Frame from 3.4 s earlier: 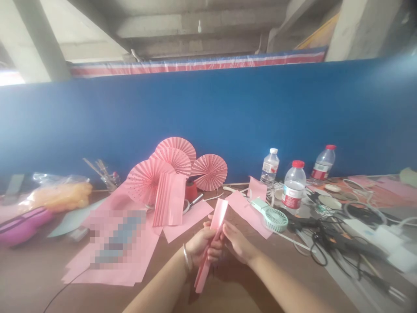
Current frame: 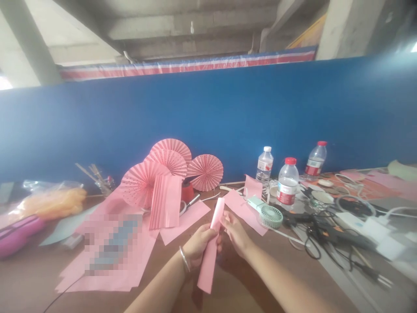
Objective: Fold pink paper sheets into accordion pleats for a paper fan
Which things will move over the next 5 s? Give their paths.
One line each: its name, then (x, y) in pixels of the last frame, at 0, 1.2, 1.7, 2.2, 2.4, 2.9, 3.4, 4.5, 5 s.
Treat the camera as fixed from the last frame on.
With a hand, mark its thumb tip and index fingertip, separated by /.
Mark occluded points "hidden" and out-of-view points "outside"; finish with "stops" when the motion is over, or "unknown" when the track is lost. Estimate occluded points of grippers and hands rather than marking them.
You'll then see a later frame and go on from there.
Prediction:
folded pink paper strip: (211, 246) (219, 240) (219, 220) (216, 237) (216, 233) stops
left hand: (220, 231)/(222, 231) (224, 242)/(226, 247) (209, 228)/(209, 232) (208, 231)/(210, 233) (209, 230)/(214, 225) (208, 231)/(215, 227) (213, 240)/(215, 226) (211, 233)/(214, 239) (211, 238)/(213, 243)

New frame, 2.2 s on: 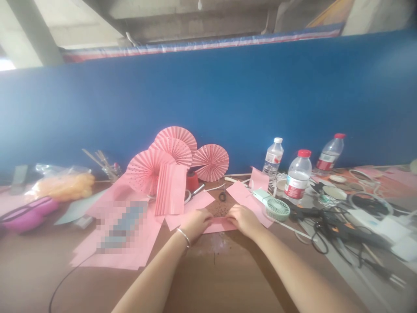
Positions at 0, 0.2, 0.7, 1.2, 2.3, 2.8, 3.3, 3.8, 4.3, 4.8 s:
left hand: (212, 219)/(214, 221) (213, 218)/(217, 214) (212, 220)/(219, 216) (217, 228)/(219, 215) (215, 222)/(218, 227) (215, 226)/(216, 231) (216, 226)/(215, 231) (216, 225)/(216, 231) (211, 227)/(214, 230) (212, 228)/(221, 226)
right hand: (228, 218)/(225, 220) (230, 217)/(225, 217) (224, 216)/(221, 213) (227, 216)/(221, 212) (229, 221)/(225, 225) (229, 221)/(227, 226) (231, 221)/(227, 225) (228, 221)/(227, 226) (230, 221)/(226, 225) (237, 222)/(232, 221)

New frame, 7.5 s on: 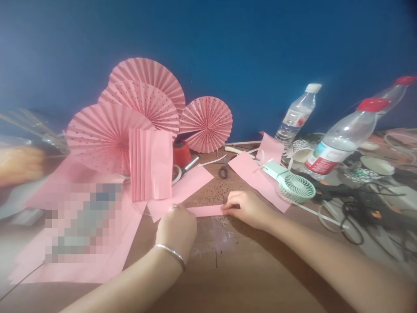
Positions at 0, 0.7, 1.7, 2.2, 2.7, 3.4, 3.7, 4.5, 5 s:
folded pink paper strip: (212, 210) (219, 210) (220, 210) (221, 214) (221, 214) (221, 214) (222, 214) (222, 210) (220, 210)
left hand: (184, 219)/(184, 222) (232, 251)/(217, 206) (211, 211)/(216, 208) (212, 212)/(210, 217) (211, 219)/(211, 222) (211, 232)/(216, 220) (208, 234)/(216, 223) (212, 218)/(218, 217) (208, 216)/(211, 219)
right hand: (224, 211)/(225, 215) (225, 208)/(223, 212) (225, 209)/(226, 208) (230, 209)/(231, 215) (231, 212)/(234, 221) (224, 212)/(224, 217) (235, 211)/(241, 216) (236, 212)/(236, 212) (237, 209)/(232, 210)

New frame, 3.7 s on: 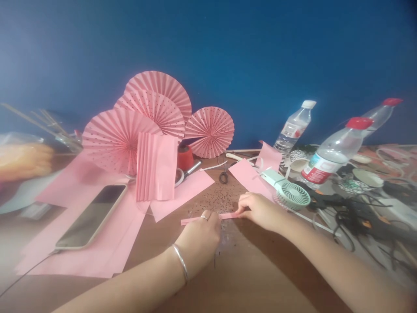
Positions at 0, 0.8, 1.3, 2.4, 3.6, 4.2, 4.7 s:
left hand: (208, 235)/(215, 225) (212, 220)/(218, 220) (209, 218)/(211, 221) (215, 219)/(219, 217) (217, 220)/(226, 214) (215, 220)/(225, 215) (202, 216)/(204, 219)
right hand: (234, 214)/(240, 220) (235, 215)/(235, 215) (236, 212)/(231, 214) (246, 215)/(241, 220) (232, 214)/(238, 217) (248, 191)/(256, 205) (222, 188)/(233, 205)

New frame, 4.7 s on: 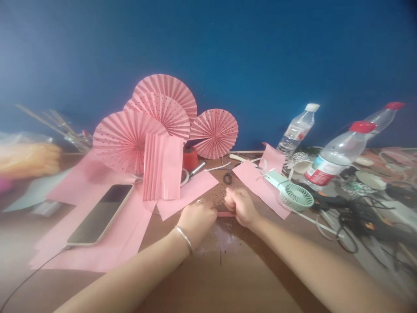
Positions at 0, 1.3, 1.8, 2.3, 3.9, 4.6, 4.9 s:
folded pink paper strip: (223, 214) (209, 213) (208, 215) (209, 215) (220, 212) stops
left hand: (208, 215)/(210, 218) (193, 215)/(198, 220) (194, 218)/(201, 218) (185, 223)/(192, 221) (184, 234)/(195, 222) (179, 229)/(186, 219) (202, 221)/(198, 222)
right hand: (228, 188)/(238, 205) (212, 215)/(212, 218) (211, 215)/(208, 217) (212, 215)/(206, 218) (251, 208)/(254, 210) stops

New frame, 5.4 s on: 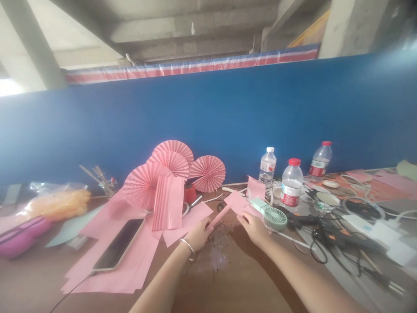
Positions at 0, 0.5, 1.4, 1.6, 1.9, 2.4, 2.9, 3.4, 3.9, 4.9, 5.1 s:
folded pink paper strip: (214, 223) (215, 222) (217, 230) (218, 229) (225, 232) (223, 218) (224, 215) (228, 212) (225, 210) (226, 214) (225, 214)
left hand: (215, 228)/(213, 230) (219, 218)/(218, 232) (220, 227)/(217, 240) (222, 226)/(225, 238) (234, 229)/(233, 234) (229, 211)/(231, 219) (227, 210)/(234, 223) (230, 207)/(230, 216) (228, 204)/(227, 212) (230, 206)/(232, 212) (227, 205)/(232, 216)
right hand: (239, 216)/(244, 225) (219, 219)/(222, 237) (235, 205)/(229, 213) (237, 202)/(232, 210) (237, 200)/(233, 207) (234, 199)/(229, 208) (227, 207)/(226, 214) (231, 204)/(230, 209) stops

